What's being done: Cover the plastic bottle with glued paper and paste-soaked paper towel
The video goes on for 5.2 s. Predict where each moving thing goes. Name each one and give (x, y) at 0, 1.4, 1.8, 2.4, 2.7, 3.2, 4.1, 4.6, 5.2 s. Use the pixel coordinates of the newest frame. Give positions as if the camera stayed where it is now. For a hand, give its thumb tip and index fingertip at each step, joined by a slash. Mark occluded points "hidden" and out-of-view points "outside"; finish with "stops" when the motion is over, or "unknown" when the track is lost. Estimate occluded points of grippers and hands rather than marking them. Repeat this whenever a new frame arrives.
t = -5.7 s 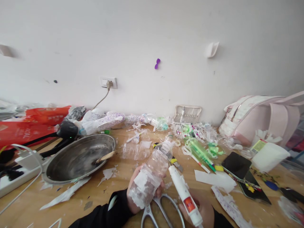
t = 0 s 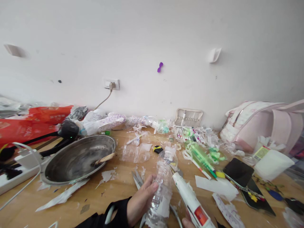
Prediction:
clear plastic bottle with paper patches: (162, 189) (161, 188) (160, 188) (157, 185) (157, 184) (156, 186) (149, 157) (152, 164) (154, 171)
white hot glue gun: hidden hidden hidden (195, 190) (195, 190) (196, 190) (196, 189) (198, 186) (200, 181)
left hand: (158, 183)/(164, 175) (160, 192)/(159, 178) (156, 183)/(159, 177) (151, 174)/(164, 177) (151, 173)/(165, 175) (150, 174)/(162, 179) (149, 171)/(143, 149) (145, 170)/(153, 165) (155, 184)/(157, 172)

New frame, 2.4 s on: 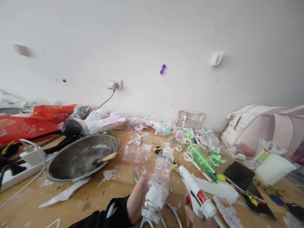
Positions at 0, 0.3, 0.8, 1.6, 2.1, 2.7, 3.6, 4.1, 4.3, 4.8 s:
clear plastic bottle with paper patches: (159, 186) (158, 184) (158, 186) (151, 157) (154, 164) (155, 171) (159, 175) (160, 175) (161, 177) (163, 175)
white hot glue gun: (196, 191) (196, 192) (196, 192) (197, 191) (199, 187) (201, 183) (191, 183) (189, 184) (189, 184) (191, 182)
left hand: (152, 175)/(165, 178) (153, 173)/(166, 176) (152, 174)/(164, 179) (150, 171)/(145, 150) (147, 170)/(155, 165) (157, 184)/(158, 173) (166, 193)/(158, 178) (167, 193)/(158, 178) (167, 193)/(159, 179) (165, 189)/(160, 178)

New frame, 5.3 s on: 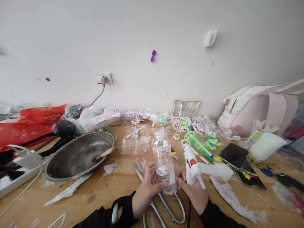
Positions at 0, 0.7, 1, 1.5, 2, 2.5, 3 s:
clear plastic bottle with paper patches: (163, 161) (166, 162) (167, 163) (169, 162) (172, 161) (168, 160) (172, 163)
white hot glue gun: (191, 164) (190, 164) (191, 162) (192, 164) (198, 161) (191, 166) (204, 166)
left hand: (167, 184)/(157, 165) (173, 186)/(158, 166) (174, 188)/(159, 167) (175, 186)/(163, 166) (175, 185)/(164, 165) (171, 183)/(162, 165) (175, 186)/(168, 167)

